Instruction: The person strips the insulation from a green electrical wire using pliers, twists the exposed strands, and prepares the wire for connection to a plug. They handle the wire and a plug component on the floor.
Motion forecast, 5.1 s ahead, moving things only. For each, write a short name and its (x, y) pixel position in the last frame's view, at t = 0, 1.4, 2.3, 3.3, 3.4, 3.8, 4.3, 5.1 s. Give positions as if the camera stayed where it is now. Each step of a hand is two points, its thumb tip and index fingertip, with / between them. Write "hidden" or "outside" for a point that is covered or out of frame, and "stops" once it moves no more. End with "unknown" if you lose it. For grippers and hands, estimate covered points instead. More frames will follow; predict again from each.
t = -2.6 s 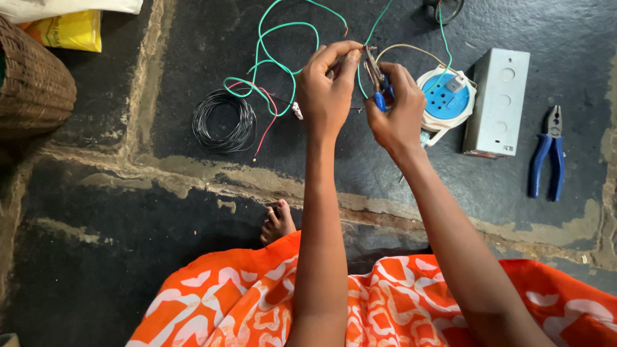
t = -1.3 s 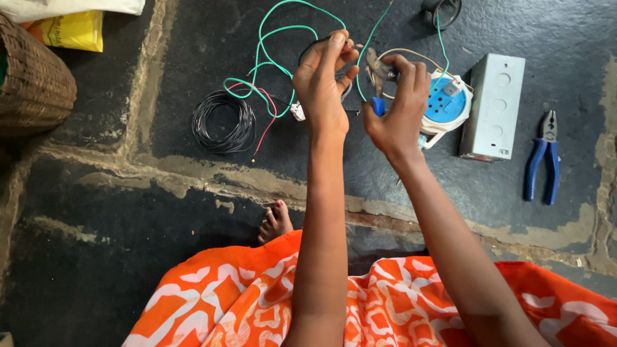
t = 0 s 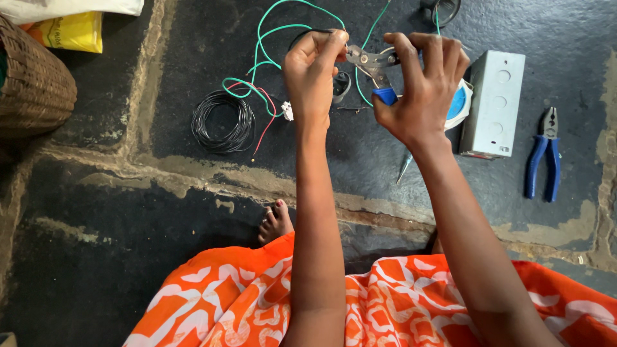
blue-handled wire stripper: (372, 67) (366, 64) (381, 56) stops
left hand: (341, 34)/(345, 44) (328, 25)/(334, 28) (344, 14)/(346, 18) (350, 14)/(354, 16) (350, 14)/(354, 19) (351, 17)/(355, 21) (350, 14)/(356, 22) (346, 14)/(352, 21)
right hand: (385, 90)/(391, 43) (372, 95)/(387, 54) (380, 88)/(404, 31) (384, 85)/(400, 38) (385, 84)/(399, 39) (388, 82)/(399, 43) (382, 83)/(403, 32) (386, 82)/(404, 34)

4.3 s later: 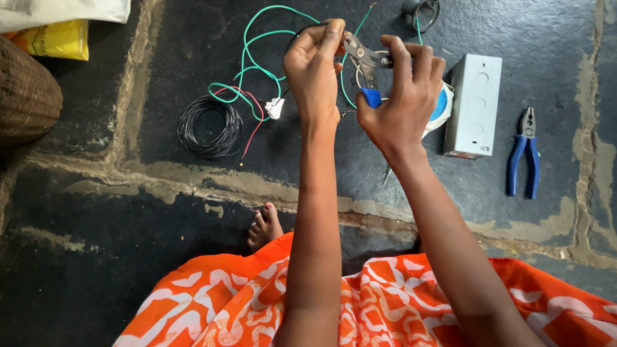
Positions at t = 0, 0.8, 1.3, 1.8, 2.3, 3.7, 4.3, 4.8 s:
right hand: (368, 89)/(388, 39) (372, 88)/(389, 41) (379, 89)/(391, 44) (379, 89)/(389, 43) (379, 86)/(386, 48) (375, 89)/(386, 45) (379, 87)/(385, 50) (382, 91)/(384, 51)

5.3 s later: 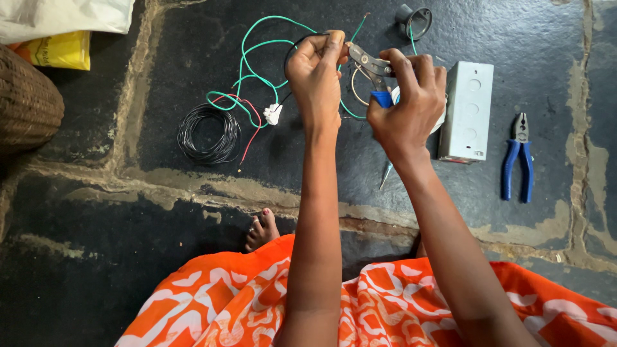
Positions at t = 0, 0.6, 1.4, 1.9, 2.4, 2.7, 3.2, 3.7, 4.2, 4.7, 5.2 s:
blue-handled wire stripper: (372, 67) (375, 64) (378, 60) (379, 59) (383, 59) (401, 57) (501, 71) (476, 102) (483, 106) stops
short black wire: (286, 55) (288, 54) (292, 51) (291, 50) (290, 51) (295, 54) (310, 56) (329, 64) (321, 60) (318, 57) (321, 49)
left hand: (337, 33)/(343, 37) (339, 31)/(344, 35) (341, 25)/(347, 34) (343, 24)/(348, 32) (344, 25)/(349, 34) (349, 26)/(354, 33) (366, 38)/(368, 46) (387, 45)/(390, 54) (378, 41)/(382, 45) (374, 39)/(376, 43) (377, 39)/(385, 43)
right hand: (384, 93)/(385, 55) (389, 90)/(390, 51) (381, 91)/(399, 32) (387, 89)/(399, 33) (400, 83)/(398, 41) (395, 87)/(411, 35) (479, 88)/(519, 66) (446, 106)/(494, 92) (426, 35)/(427, 30) (387, 53)/(395, 51) (397, 54)/(384, 59)

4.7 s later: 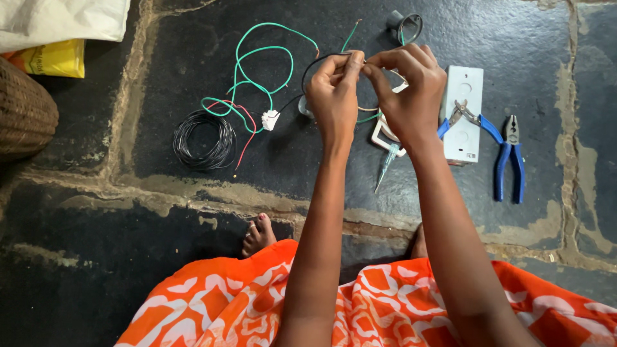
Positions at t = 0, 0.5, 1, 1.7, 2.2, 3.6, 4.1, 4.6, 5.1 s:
short black wire: (306, 70) (308, 63) (307, 64) (304, 60) (300, 49) (306, 56) (297, 53) stops
left hand: (358, 53)/(360, 58) (360, 54)/(368, 57) (365, 54)/(371, 56) (357, 49)/(364, 51) (351, 37)/(358, 47) (360, 41)/(370, 50) (344, 42)/(355, 49) (346, 44)/(352, 44) (340, 44)/(352, 48)
right hand: (369, 66)/(377, 64) (380, 67)/(367, 72) (384, 67)/(377, 71) (372, 61)/(365, 68) (372, 59)/(361, 64) (367, 70)/(373, 68) (363, 65)/(351, 69) (353, 69)/(354, 71) (359, 59)/(347, 78)

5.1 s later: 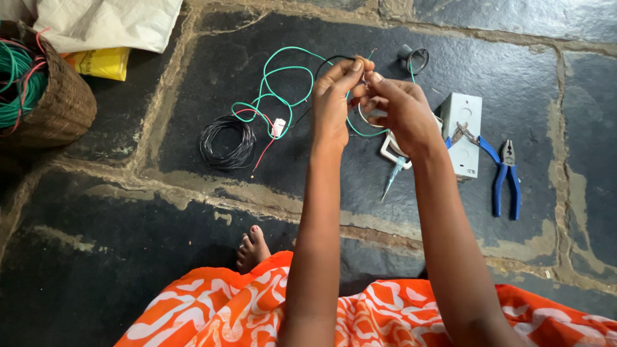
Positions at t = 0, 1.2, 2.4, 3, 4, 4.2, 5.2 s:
short black wire: (318, 69) (326, 72) (327, 73) stops
left hand: (358, 63)/(368, 67) (369, 68)/(376, 72) (370, 70)/(376, 74) (375, 72)/(384, 74) (367, 70)/(375, 73) (366, 69)/(374, 70) (363, 66)/(373, 66)
right hand: (375, 77)/(362, 94) (382, 81)/(377, 87) (387, 89)/(369, 90) (391, 80)/(382, 95) (382, 84)/(382, 87) (379, 82)/(381, 86) (384, 83)/(381, 79)

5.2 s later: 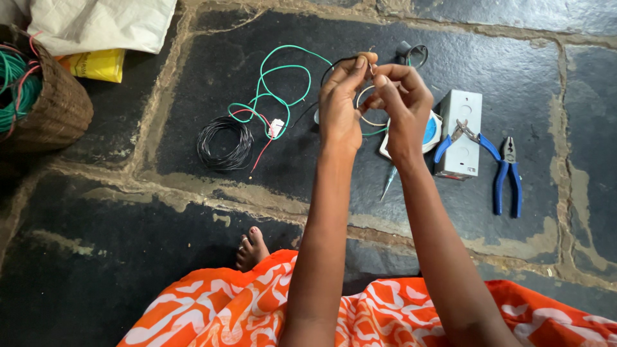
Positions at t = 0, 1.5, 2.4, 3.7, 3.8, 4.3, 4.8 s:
short black wire: (325, 71) (307, 66) (313, 67) stops
left hand: (360, 60)/(371, 61) (343, 55)/(349, 52) (341, 59)/(348, 56) (349, 56)/(358, 54) stops
right hand: (382, 78)/(378, 74) (351, 76)/(360, 74) (359, 76)/(365, 80) (359, 76)/(366, 68) (357, 78)/(364, 63) (361, 76)/(373, 73) (364, 77)/(369, 67)

